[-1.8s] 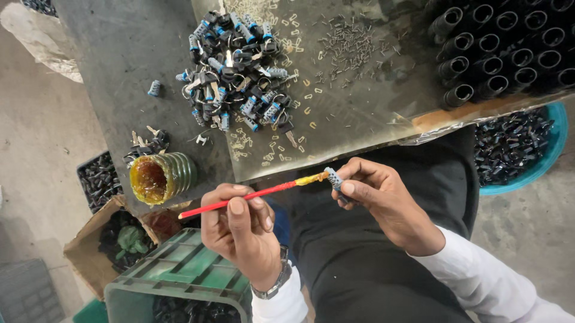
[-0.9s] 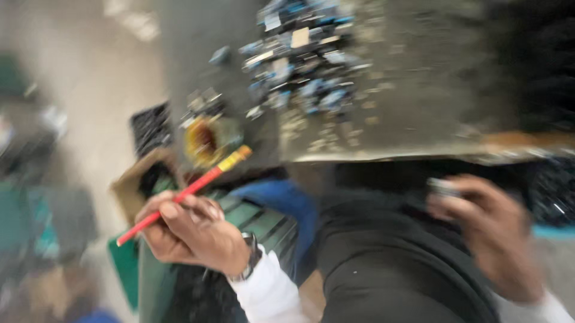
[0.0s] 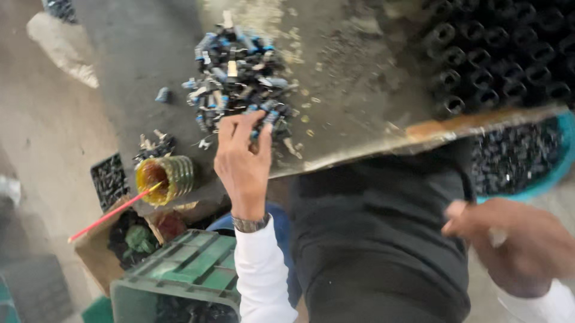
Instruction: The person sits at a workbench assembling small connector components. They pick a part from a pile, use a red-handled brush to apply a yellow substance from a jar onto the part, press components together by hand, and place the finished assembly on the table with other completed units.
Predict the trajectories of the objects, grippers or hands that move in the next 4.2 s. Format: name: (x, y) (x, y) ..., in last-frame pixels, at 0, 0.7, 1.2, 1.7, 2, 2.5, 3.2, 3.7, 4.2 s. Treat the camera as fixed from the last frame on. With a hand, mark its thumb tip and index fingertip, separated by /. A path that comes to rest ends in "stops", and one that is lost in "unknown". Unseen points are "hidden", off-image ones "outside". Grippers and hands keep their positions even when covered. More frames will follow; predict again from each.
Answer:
grey and blue lock cylinder with key: (270, 118) (290, 126) (278, 137) (262, 134) (250, 133) (260, 124) (385, 185) (386, 166) (362, 160)
left hand: (268, 126)/(261, 115) (274, 131)/(269, 124) (262, 139)/(256, 137) (250, 131)/(245, 130) (240, 134)/(231, 127) (245, 131)/(239, 124) (355, 146)/(352, 120) (344, 160)/(346, 153) (354, 168)/(351, 159)
right hand: (470, 207)/(464, 201) outside outside outside outside (353, 322)/(315, 277) (388, 196)/(373, 194) (388, 178)/(371, 171) (370, 177)/(360, 165)

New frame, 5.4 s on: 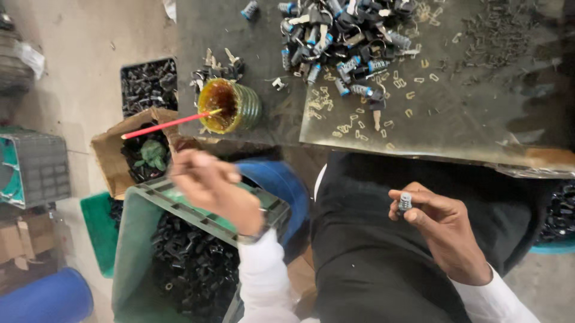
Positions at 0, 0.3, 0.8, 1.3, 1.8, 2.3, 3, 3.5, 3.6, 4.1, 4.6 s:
red-handled brush: (171, 124) (165, 123) (197, 161) (318, 172) (325, 169) (322, 165) (169, 119) stops
grey and blue lock cylinder with key: (405, 202) (396, 197) (380, 196) (425, 185) (424, 187) (426, 185) outside outside hidden hidden hidden
grey and blue lock cylinder with key: (361, 91) (361, 91) (361, 91) (361, 91) (361, 91) (361, 91) (361, 91) (373, 85) (372, 83) (349, 93) (434, 196)
left hand: (194, 156)/(194, 152) (147, 119)/(157, 116) (159, 176)/(179, 166) (308, 172)/(313, 167) (321, 166)/(326, 163) (316, 164)/(323, 161) (165, 166)/(172, 161) (378, 90)/(391, 73) (380, 91)/(396, 75) (377, 94)/(380, 84) (469, 138)/(482, 120)
right hand: (403, 214)/(392, 195) (400, 209)/(399, 198) (389, 207)/(388, 201) (438, 196)/(433, 193) (436, 197)/(432, 196) (436, 197)/(435, 192) outside outside outside outside (455, 206)/(434, 197)

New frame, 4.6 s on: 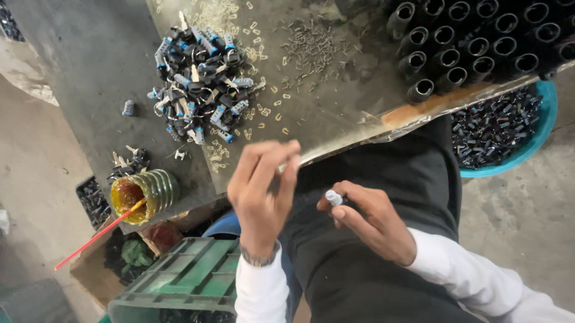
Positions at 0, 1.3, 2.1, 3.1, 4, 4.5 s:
red-handled brush: (101, 234) (101, 234) (101, 234) (87, 268) (215, 221) (207, 224)
grey and blue lock cylinder with key: (334, 197) (332, 190) (320, 195) (302, 200) (307, 197) (312, 194)
left hand: (301, 157)/(295, 144) (313, 190)/(308, 181) (301, 200)/(292, 183) (30, 303)/(50, 285) (171, 232)/(187, 223) (156, 240)/(172, 227)
right hand: (332, 207)/(322, 204) (330, 202)/(323, 198) (318, 206)/(314, 196) (292, 219)/(291, 209) (305, 212)/(307, 205) (310, 210)/(312, 201)

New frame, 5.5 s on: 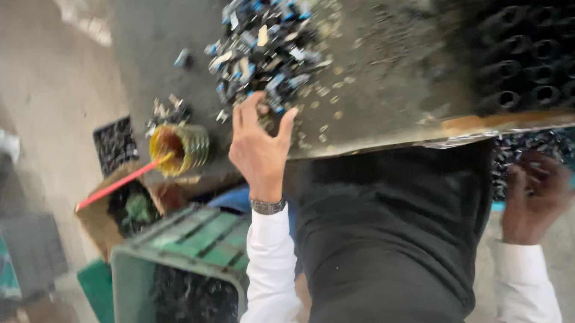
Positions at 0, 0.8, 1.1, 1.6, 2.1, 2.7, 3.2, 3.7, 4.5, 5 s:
grey and blue lock cylinder without key: hidden (225, 104) (220, 104) (213, 105) (207, 106) stops
grey and blue lock cylinder with key: hidden hidden hidden hidden (289, 88) (420, 171) (426, 165) (402, 171) (392, 186) (385, 193)
left hand: (292, 110)/(261, 96) (229, 108)/(208, 93) (228, 99)/(213, 75) (252, 89)/(234, 47) (283, 105)/(270, 83) (398, 171)/(388, 154) (379, 146)/(376, 121) (363, 160)/(365, 152) (378, 184)/(378, 177) (373, 192)/(371, 184)
right hand: (514, 165)/(528, 158) (476, 157)/(476, 156) (485, 153)/(481, 150) (492, 156)/(492, 151) (459, 180)/(456, 172) (434, 170)/(402, 154) (427, 170)/(415, 162) (401, 177)/(403, 166) (390, 193)/(399, 181) (381, 204)/(393, 189)

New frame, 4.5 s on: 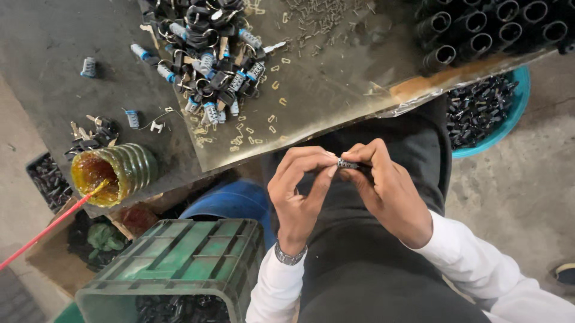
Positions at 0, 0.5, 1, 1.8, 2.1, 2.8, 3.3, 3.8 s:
grey and blue lock cylinder with key: (348, 164) (342, 174) (337, 172) (323, 168) (310, 165) (297, 157) (299, 163) (250, 171)
left hand: (333, 165)/(330, 159) (329, 175)/(325, 167) (325, 173)/(322, 166) (312, 172)/(305, 166) (303, 170)/(294, 168) (293, 167)/(283, 165) (291, 171)/(293, 167) (236, 179)/(236, 179)
right hand: (348, 172)/(354, 157) (340, 186)/(349, 168) (339, 184)/(345, 165) (333, 180)/(334, 163) (323, 179)/(325, 167) (316, 168)/(312, 159) (311, 160)/(306, 157) (268, 169)/(257, 159)

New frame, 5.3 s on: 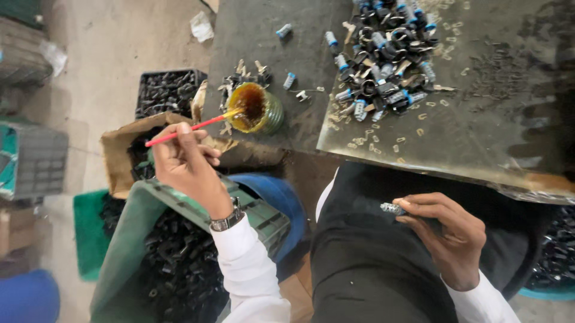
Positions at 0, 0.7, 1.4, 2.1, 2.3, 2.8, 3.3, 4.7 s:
red-handled brush: (193, 127) (194, 155) (385, 145) (389, 144) (395, 145) (404, 154) (409, 156) (405, 159)
grey and blue lock cylinder with key: (391, 208) (399, 197) (454, 197) (459, 197) (460, 197) (466, 197) stops
left hand: (182, 128)/(187, 128) (175, 162)/(186, 160) (352, 142)/(358, 136) (358, 138)/(364, 134) (365, 138)/(371, 135) (375, 145)/(379, 141) (379, 147)/(385, 143) (377, 150)/(383, 146)
right hand: (400, 217)/(403, 201) (408, 208)/(410, 188) (457, 207)/(470, 197) (464, 207)/(478, 196) (466, 208)/(478, 194) (469, 207)/(484, 195) (475, 210)/(489, 200) (468, 210)/(497, 208)

